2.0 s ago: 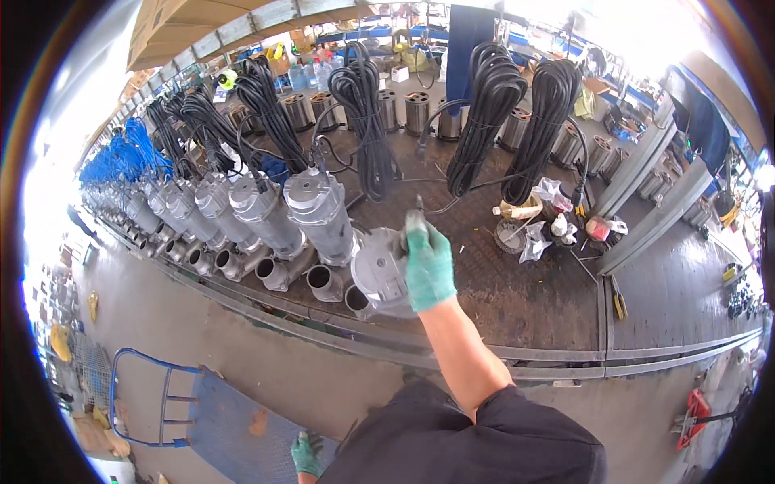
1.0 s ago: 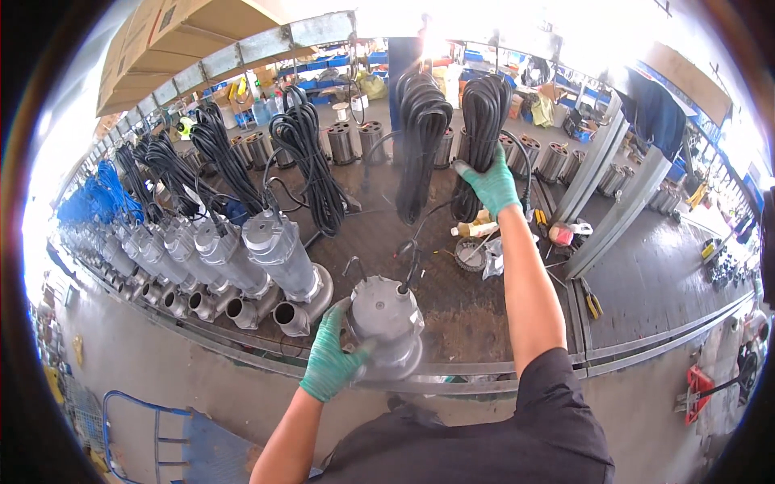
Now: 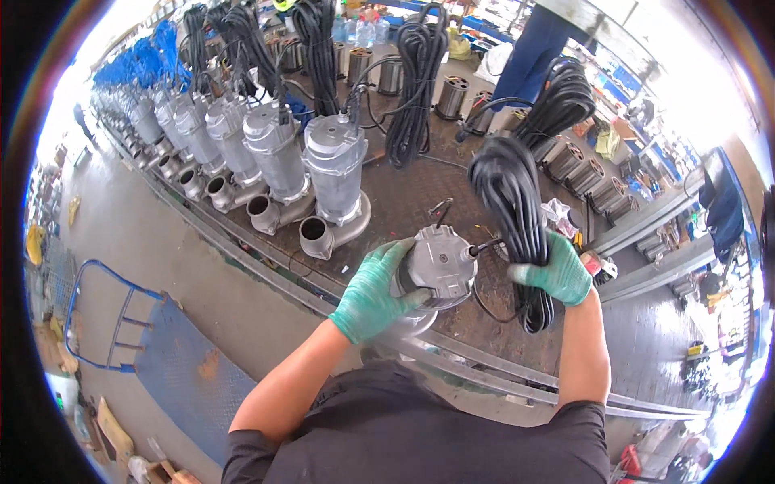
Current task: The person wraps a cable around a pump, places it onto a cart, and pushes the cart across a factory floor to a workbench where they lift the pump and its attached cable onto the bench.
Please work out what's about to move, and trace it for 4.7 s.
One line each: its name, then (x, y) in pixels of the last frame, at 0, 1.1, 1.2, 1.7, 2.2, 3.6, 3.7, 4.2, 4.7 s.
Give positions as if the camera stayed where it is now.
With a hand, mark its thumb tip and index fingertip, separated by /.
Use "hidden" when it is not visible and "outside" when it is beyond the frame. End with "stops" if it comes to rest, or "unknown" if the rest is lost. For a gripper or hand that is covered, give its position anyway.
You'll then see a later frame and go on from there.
grey submersible pump: (434, 276) (415, 285) (401, 290) (221, 337) (154, 332) (131, 363) (130, 363) (127, 370) (131, 372)
coiled black cable: (515, 224) (511, 276) (504, 273) (152, 313) (93, 274) (87, 343) (88, 345) (96, 359) (99, 361)
left hand: (426, 298)/(413, 239) (352, 309)/(345, 304) (338, 317)/(329, 313) (232, 374)/(230, 376) (185, 381)/(187, 390) (163, 387)/(167, 395) (160, 387)/(164, 395) (153, 385)/(157, 390) (138, 387)/(142, 386)
right hand: (512, 278)/(513, 247) (553, 247)/(512, 209) (543, 240)/(497, 199) (138, 296)/(147, 270) (97, 276)/(101, 274) (88, 343)/(92, 344) (89, 344)/(93, 344) (95, 358)/(98, 357) (111, 373)/(108, 366)

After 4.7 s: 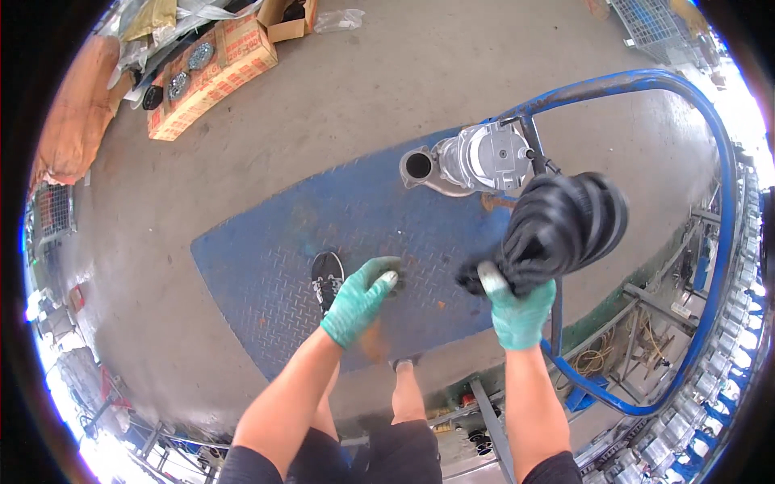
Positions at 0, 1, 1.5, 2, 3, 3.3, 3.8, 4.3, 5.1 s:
coiled black cable: (555, 232) (475, 149) (460, 159) (458, 159) (451, 171) stops
left hand: (393, 277)/(397, 262) (416, 325)/(419, 315) (424, 327)/(427, 317) (405, 333)/(407, 322) (338, 357)/(334, 345) (428, 396)/(425, 385) (438, 476)/(442, 468) (410, 474)/(412, 468) outside
right hand: (483, 263)/(513, 238) (447, 152)/(450, 163) (488, 133)/(519, 106) (494, 141)/(529, 112) outside outside outside outside outside

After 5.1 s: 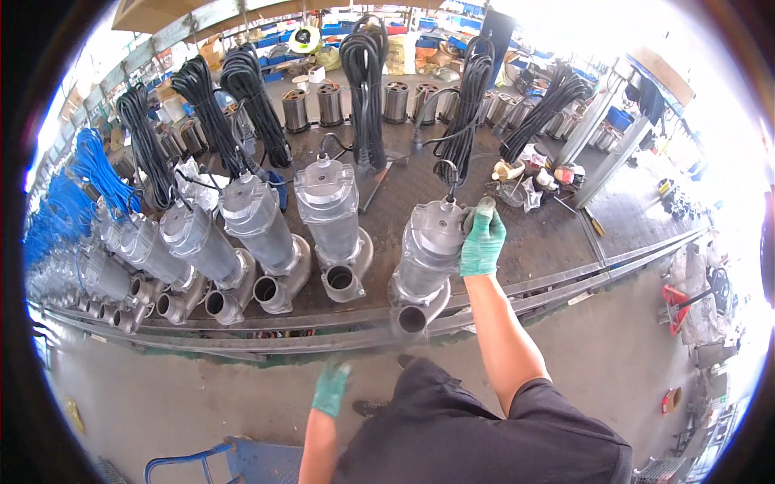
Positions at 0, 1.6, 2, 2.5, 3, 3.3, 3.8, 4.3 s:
grey submersible pump: (429, 257) (395, 281) (397, 279) (417, 271) (412, 295) (330, 385) (266, 476) outside
coiled black cable: (544, 114) (481, 261) (492, 189) (462, 144) (456, 185) (236, 355) outside outside
left hand: (344, 368)/(336, 356) (388, 335)/(379, 316) (389, 334)/(378, 316) (393, 331)/(381, 315) (384, 360)/(372, 344) (349, 435)/(332, 427) outside outside
right hand: (487, 200)/(470, 220) (482, 270)/(478, 261) (511, 214)/(478, 200) (481, 177)/(436, 170) (488, 217)/(426, 200) (306, 402)/(256, 371) outside outside

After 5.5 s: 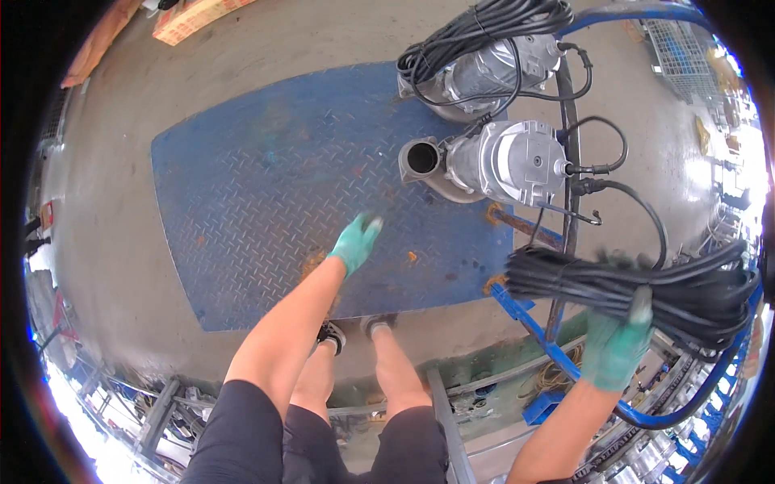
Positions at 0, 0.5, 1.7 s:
coiled black cable: (630, 294) (516, 126) (430, 146)
left hand: (375, 224)/(367, 214) (274, 362)/(276, 359) (221, 408)/(224, 404)
right hand: (636, 288)/(633, 247) (458, 116)/(486, 120) (426, 401)/(437, 388)

